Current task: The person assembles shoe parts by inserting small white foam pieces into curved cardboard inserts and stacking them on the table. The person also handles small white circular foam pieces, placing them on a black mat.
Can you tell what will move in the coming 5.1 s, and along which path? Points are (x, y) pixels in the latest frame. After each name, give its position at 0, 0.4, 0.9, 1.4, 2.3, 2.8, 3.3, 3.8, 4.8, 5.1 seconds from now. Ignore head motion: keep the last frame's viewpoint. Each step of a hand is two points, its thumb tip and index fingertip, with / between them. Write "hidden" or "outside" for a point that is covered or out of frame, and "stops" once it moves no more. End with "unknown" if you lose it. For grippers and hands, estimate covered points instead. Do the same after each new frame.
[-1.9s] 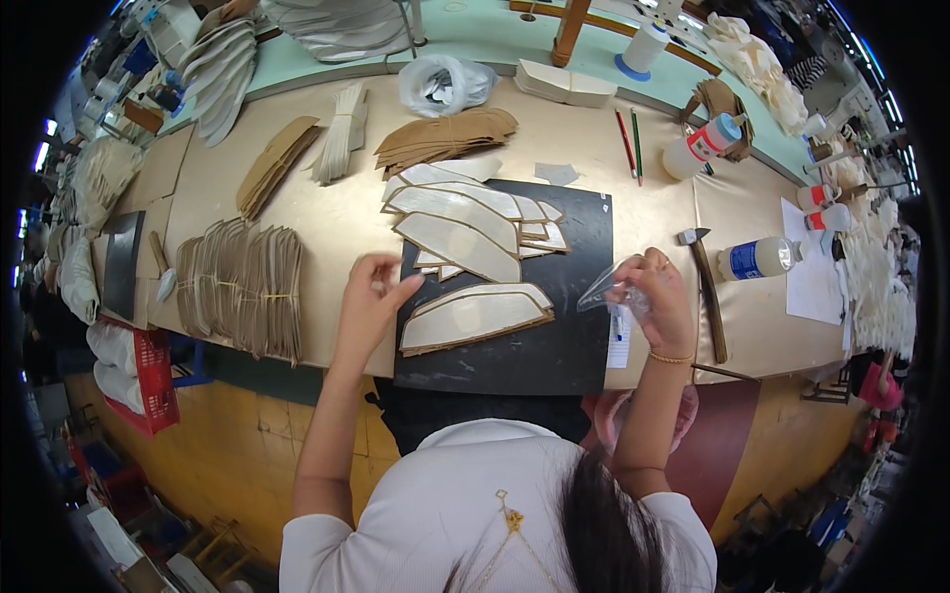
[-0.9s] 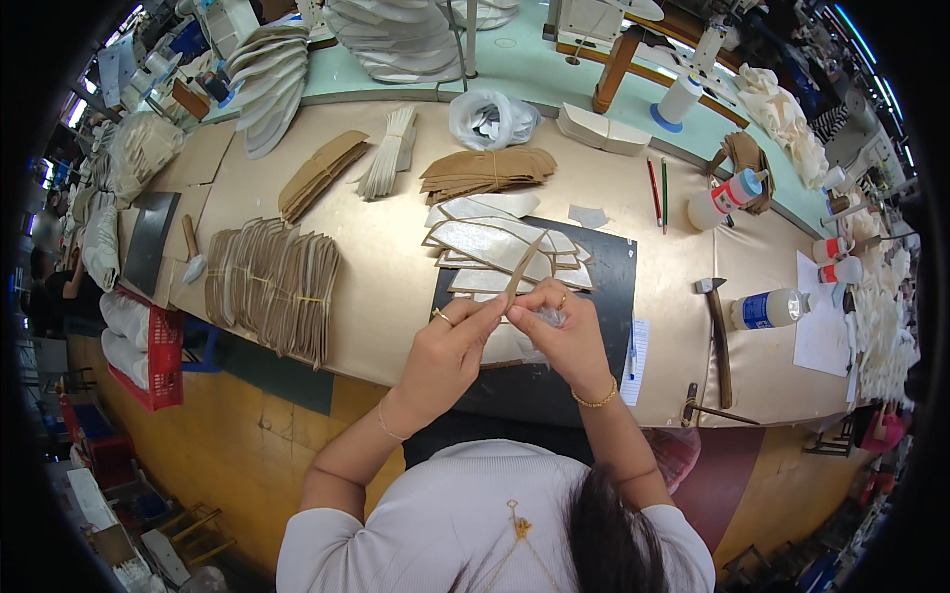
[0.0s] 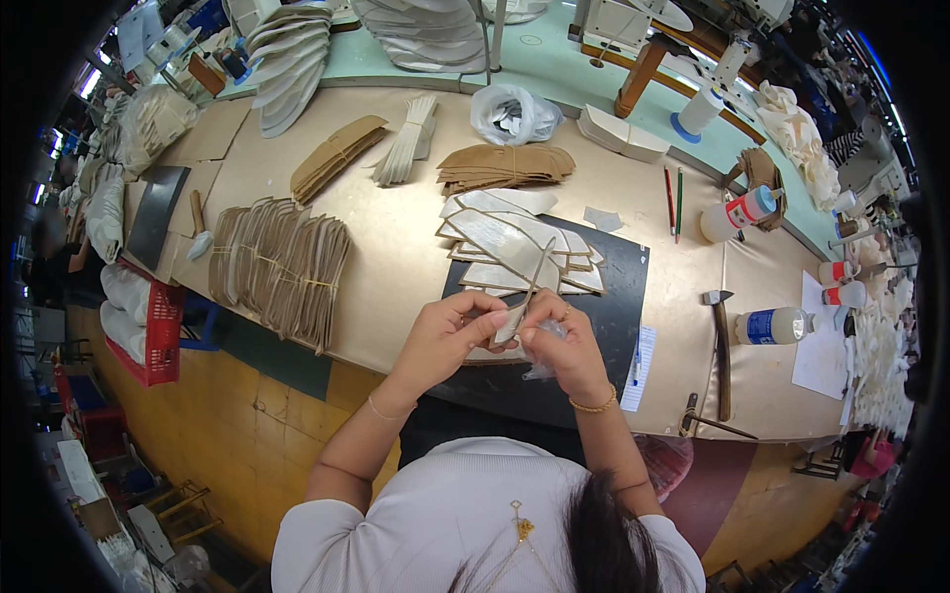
curved white and brown shoe insert: (528, 294) (518, 278) (531, 282) (523, 308) (517, 340) (516, 351) (470, 317) (488, 325) stops
crumpled clear plastic film: (543, 356) (551, 351) (528, 376) (533, 370) (598, 388) (645, 378) (651, 323) (636, 297) (687, 390) (654, 483)
left hand: (502, 320)/(507, 315) (486, 309)/(487, 304) (498, 333)/(501, 321) (497, 332)/(500, 318) (465, 329)/(471, 318) (443, 342)/(446, 332) (410, 324)/(408, 314) (499, 372)/(511, 349) (612, 449)/(612, 448) (615, 440)/(615, 438)
right hand: (520, 330)/(526, 335) (537, 312)/(549, 324) (513, 324)/(519, 335) (519, 330)/(529, 335) (593, 357)/(620, 362) (650, 355)/(666, 356) (663, 297)/(680, 313) (638, 266)/(658, 278) (664, 400)/(672, 383) (631, 508)/(624, 495)

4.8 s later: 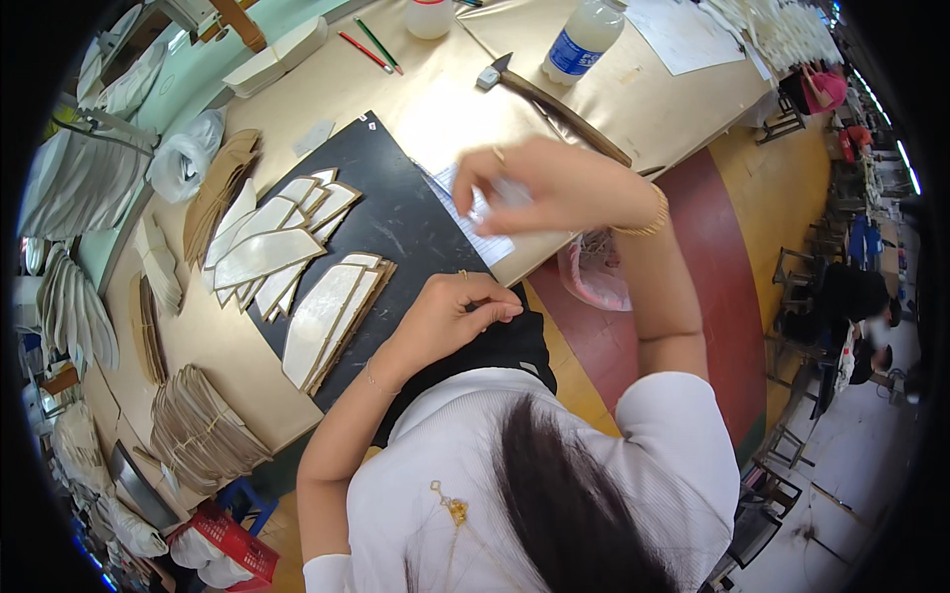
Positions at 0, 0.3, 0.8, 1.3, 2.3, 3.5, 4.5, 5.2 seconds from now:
curved white and brown shoe insert: (267, 256) (267, 256) (267, 256) (267, 256) (267, 256) (275, 266) (282, 283) (270, 286)
crumpled clear plastic film: (502, 199) (580, 316) hidden hidden hidden hidden hidden hidden
left hand: (512, 311)/(514, 308) (510, 298)/(511, 293) (511, 298)/(512, 280) (449, 345)/(454, 326) (371, 332)/(366, 311) (268, 330)/(265, 319) (277, 363)/(274, 354) (290, 358)/(290, 349)
right hand: (483, 236)/(477, 209) (574, 367)/(559, 354) (633, 239)/(644, 247) (640, 235)/(642, 234) (641, 239)/(640, 242) (273, 320)/(269, 311) (280, 359)/(287, 357) (283, 349)/(307, 341)

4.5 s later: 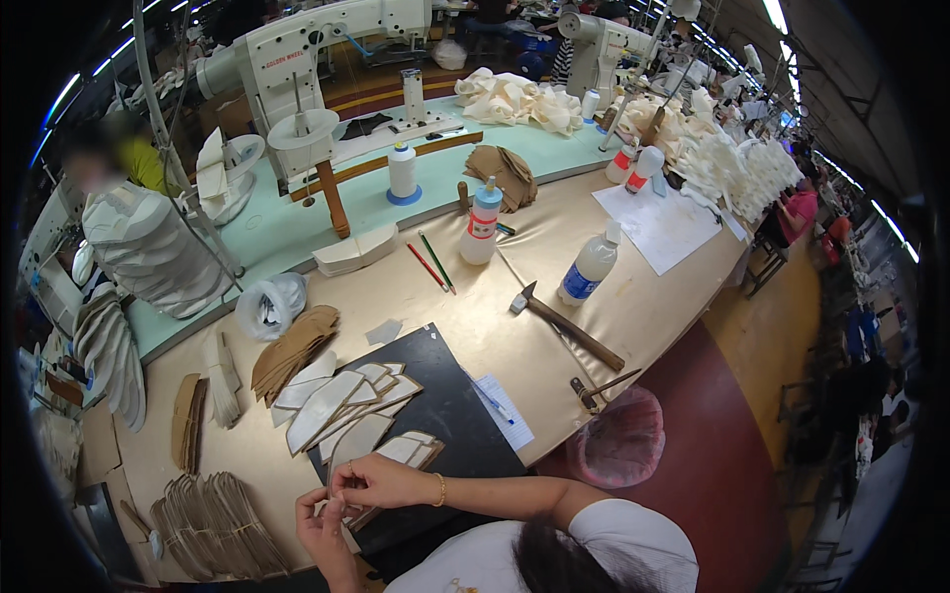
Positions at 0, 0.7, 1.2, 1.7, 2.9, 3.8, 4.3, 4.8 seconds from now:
curved white and brown shoe insert: (359, 440) (360, 440) (362, 474) (363, 478) (378, 478) (370, 484) stops
left hand: (334, 499)/(330, 491) (349, 497)/(349, 491) (332, 496)/(332, 489) (329, 498)/(325, 492) (343, 518)/(336, 509) (382, 495)/(367, 473) (432, 490)/(425, 462) (433, 489)/(426, 463)
right hand: (340, 496)/(345, 496) (346, 489)/(364, 489) (391, 460)/(403, 454) (381, 465)/(415, 444) (493, 376)/(495, 364) (427, 450)/(423, 442) (423, 447)/(425, 438) (436, 445)/(439, 439)

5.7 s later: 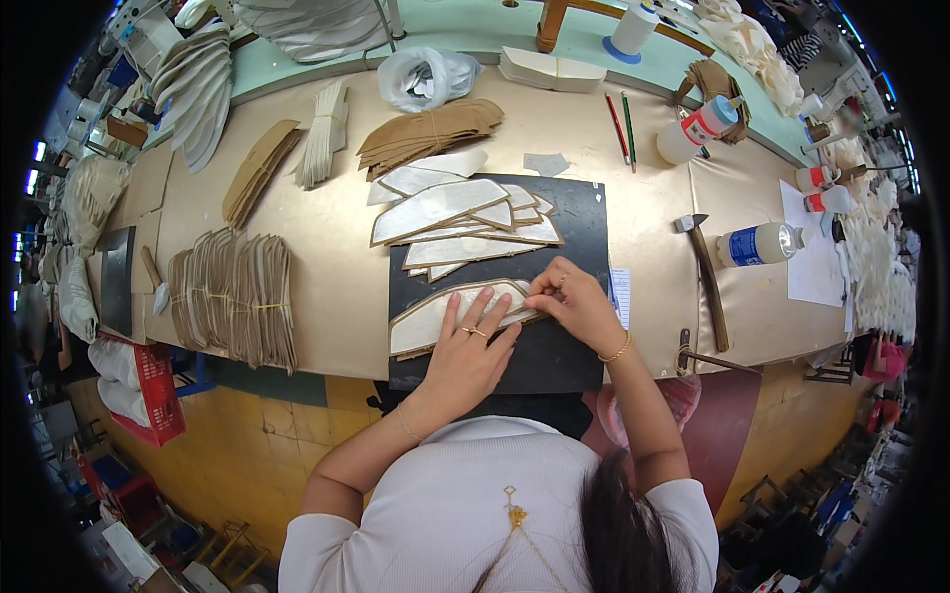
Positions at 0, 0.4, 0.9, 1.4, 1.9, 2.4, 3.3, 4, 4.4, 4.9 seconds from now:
left hand: (507, 353)/(516, 328) (509, 352)/(517, 326) (511, 349)/(518, 318) (504, 348)/(510, 327) (501, 338)/(508, 320) (505, 346)/(521, 324) (518, 317)/(525, 293) (524, 310)/(516, 305) (486, 316)/(480, 312) (485, 322)/(480, 317)
right hand: (530, 300)/(537, 294) (524, 299)/(532, 293) (542, 305)/(552, 298) (526, 311)/(538, 304) (528, 308)/(536, 304) (530, 305)/(533, 297) (570, 311)/(574, 313) (563, 309)/(551, 303) (533, 309)/(534, 300) (522, 323)/(525, 320)

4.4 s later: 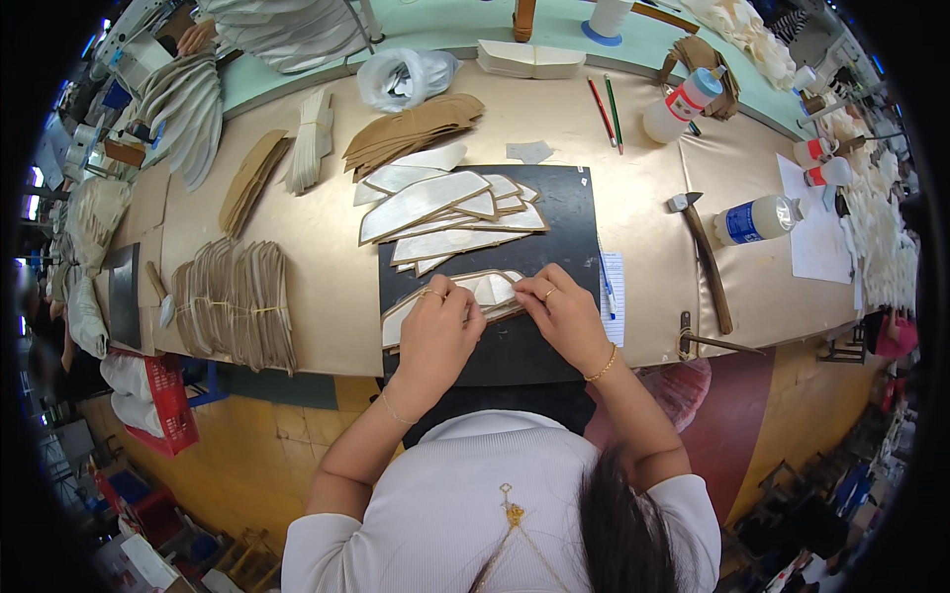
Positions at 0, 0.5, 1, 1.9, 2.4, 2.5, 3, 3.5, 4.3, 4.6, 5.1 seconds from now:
curved white and brown shoe insert: (423, 203) (423, 203) (423, 203) (423, 203) (423, 203) (423, 203) (423, 203) (423, 203) (427, 200) (459, 227) (453, 244)
small white foam piece: (503, 289) (503, 289) (503, 289) (498, 288) (528, 272) (624, 236) (647, 246) (626, 257) (585, 284) (483, 279) (481, 284)
left hand: (474, 308)/(468, 304) (474, 314)/(468, 309) (475, 315)/(467, 309) (475, 316)/(468, 310) (477, 316)/(471, 313) (474, 316)/(468, 313) (512, 324)/(506, 302) (520, 328)/(508, 282) (374, 237)/(362, 231) (432, 283)/(431, 261) (431, 297)/(432, 273)
right hand: (521, 298)/(522, 288) (512, 313)/(514, 310) (508, 304)/(515, 299) (508, 309)/(504, 295) (548, 270)/(547, 273) (634, 248)/(627, 246) (661, 251)/(655, 250) (644, 254)/(640, 250) (595, 230)/(589, 250) (446, 281)/(447, 271) (443, 288)/(449, 282)

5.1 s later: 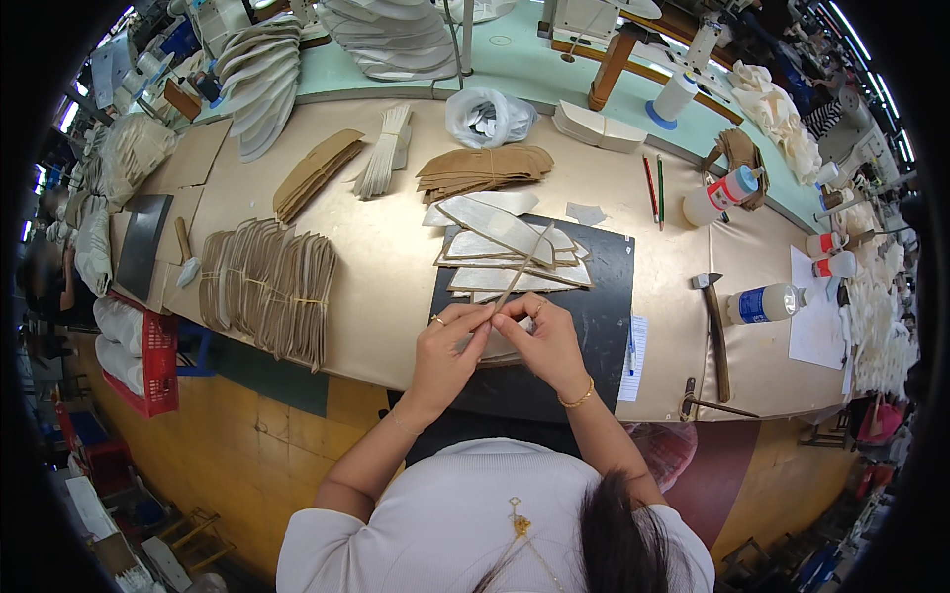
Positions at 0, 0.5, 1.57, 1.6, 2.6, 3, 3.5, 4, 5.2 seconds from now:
curved white and brown shoe insert: (514, 282) (519, 279) (517, 351) (517, 348) (503, 347) (503, 347) (503, 347) (503, 347) hidden
curved white and brown shoe insert: (494, 227) (494, 227) (494, 227) (494, 227) (499, 230) (536, 265) (562, 274) (559, 285) (497, 336)
clear plastic film strip: hidden hidden (607, 340) (609, 336) (618, 363) (565, 378) (552, 386) (553, 388) (697, 342)
left hand: (485, 326)/(492, 304) (481, 319)/(484, 317) (442, 352)/(443, 353) (442, 351)/(443, 352) (458, 215)/(445, 203) (492, 287)/(496, 263) (500, 324)/(514, 300) (502, 326)/(503, 315) (424, 334)/(420, 330)
right hand: (498, 320)/(502, 315) (500, 329)/(503, 332) (650, 328)/(660, 334) (653, 326)/(662, 332) (636, 292)/(643, 296) (531, 300)/(526, 295) (515, 318)/(516, 314) (512, 329)/(511, 329) (709, 316)/(713, 329)

